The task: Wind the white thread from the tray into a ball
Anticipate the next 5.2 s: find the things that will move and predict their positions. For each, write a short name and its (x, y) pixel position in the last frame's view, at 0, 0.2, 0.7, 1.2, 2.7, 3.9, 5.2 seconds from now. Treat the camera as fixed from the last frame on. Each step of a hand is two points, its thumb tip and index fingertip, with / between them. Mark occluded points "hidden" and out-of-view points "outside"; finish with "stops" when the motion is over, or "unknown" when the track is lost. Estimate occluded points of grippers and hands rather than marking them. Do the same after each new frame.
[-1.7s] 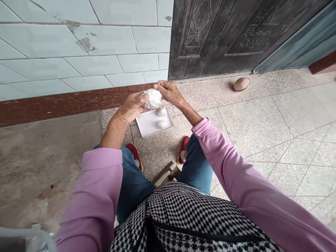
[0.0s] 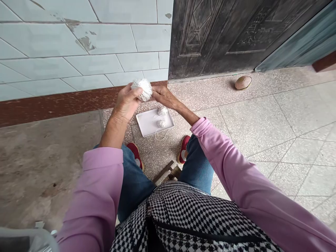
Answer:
large white thread ball: (142, 90) (135, 89) (150, 99) (145, 93) (143, 90) (143, 91) (148, 94)
left hand: (143, 89)/(140, 85) (137, 88)/(133, 87) (154, 103)/(151, 96) (146, 93)/(144, 87) (144, 92)/(139, 86) (145, 94)/(142, 88) (151, 102)/(146, 90)

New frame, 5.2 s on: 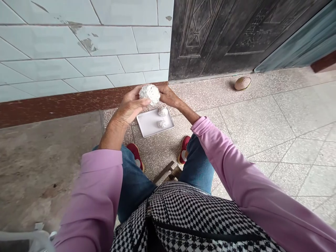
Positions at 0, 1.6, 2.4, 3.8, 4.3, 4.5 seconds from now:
large white thread ball: (150, 94) (146, 92) (151, 100) (138, 94) (155, 104) (155, 98)
left hand: (152, 102)/(147, 90) (150, 97)/(145, 88) (158, 97)/(154, 95) (145, 100)/(133, 89) (157, 108)/(157, 94) (154, 101)/(152, 93)
right hand: (149, 93)/(153, 98) (150, 90)/(154, 96) (145, 88)/(160, 95) (141, 91)/(153, 101) (145, 87)/(161, 94) (147, 83)/(161, 91)

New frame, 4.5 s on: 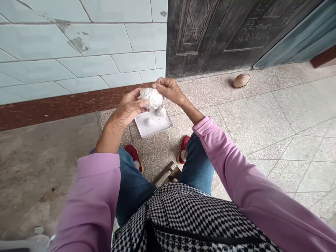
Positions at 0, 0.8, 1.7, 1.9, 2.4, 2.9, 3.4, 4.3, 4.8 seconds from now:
large white thread ball: (151, 99) (142, 100) (136, 89) (130, 88) (147, 100) (150, 96) (130, 90) (149, 100) (146, 96)
left hand: (150, 102)/(148, 93) (150, 100)/(147, 91) (136, 88)/(132, 85) (135, 87)/(124, 89) (149, 98)/(148, 95) (150, 98)/(147, 90) (137, 91)/(127, 85) (151, 104)/(152, 95) (150, 100)/(148, 90)
right hand: (143, 83)/(158, 90) (143, 89)/(151, 98) (146, 91)/(150, 98) (137, 102)/(144, 109) (139, 80)/(154, 93) (141, 82)/(153, 91) (128, 106)/(143, 112) (137, 80)/(154, 90) (142, 83)/(152, 92)

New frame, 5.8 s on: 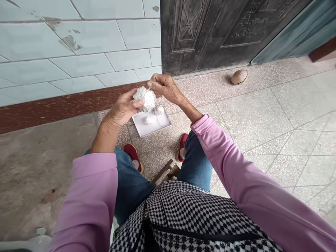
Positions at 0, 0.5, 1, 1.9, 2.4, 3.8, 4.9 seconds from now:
large white thread ball: (145, 99) (133, 87) (132, 92) (135, 89) (130, 90) (137, 94) (133, 90)
left hand: (146, 103)/(150, 90) (135, 89)/(135, 77) (142, 96)/(136, 88) (135, 90)/(137, 83) (139, 88)/(125, 84) (144, 90)/(139, 89) (129, 82)/(134, 85)
right hand: (136, 76)/(154, 88) (139, 92)/(148, 97) (133, 92)/(144, 101) (138, 85)/(148, 94) (136, 103)/(140, 110) (137, 84)/(148, 91) (138, 92)/(143, 98)

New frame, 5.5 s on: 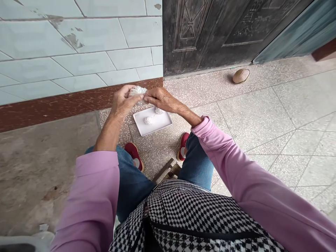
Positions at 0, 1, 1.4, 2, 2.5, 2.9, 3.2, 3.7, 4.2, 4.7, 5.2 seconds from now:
large white thread ball: (138, 92) (133, 92) (146, 101) (145, 97) (132, 92) (146, 100) (149, 101) (145, 100) (141, 94) (130, 90) (149, 99)
left hand: (145, 94)/(137, 90) (139, 90)/(130, 87) (150, 100)/(149, 97) (141, 90)/(145, 90) (132, 82)/(126, 87) (149, 93)/(143, 95) (148, 92)/(149, 96) (149, 99)/(143, 94) (143, 93)/(142, 87) (136, 91)/(125, 85) (150, 97)/(148, 95)
right hand: (141, 99)/(149, 104) (138, 103)/(143, 109) (141, 83)/(153, 92) (142, 83)/(151, 88) (132, 104)/(143, 109) (139, 79)/(152, 91) (134, 80)/(152, 91) (137, 86)/(151, 93) (135, 82)/(148, 89) (135, 96)/(144, 105) (141, 76)/(154, 89)

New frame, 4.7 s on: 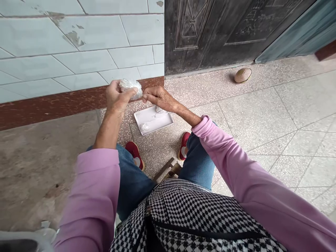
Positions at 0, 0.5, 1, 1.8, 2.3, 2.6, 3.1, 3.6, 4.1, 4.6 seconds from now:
large white thread ball: (131, 89) (150, 98) (135, 82) (153, 97) (145, 88) (133, 84) (143, 94) (154, 104) (154, 101) (134, 87)
left hand: (137, 90)/(126, 84) (151, 96)/(149, 94) (129, 78)/(129, 77) (153, 96)/(151, 89) (146, 90)/(142, 84) (135, 84)/(128, 82) (149, 97)/(142, 89) (155, 100)/(156, 102) (154, 101)/(154, 95) (141, 87)/(128, 82)
right hand: (136, 94)/(145, 104) (143, 74)/(155, 88) (143, 92)/(152, 98) (144, 76)/(159, 88) (152, 89)/(153, 95) (145, 101)/(152, 105) (144, 76)/(154, 90) (144, 68)/(155, 86) (150, 81)/(157, 89) (140, 100)/(147, 107)

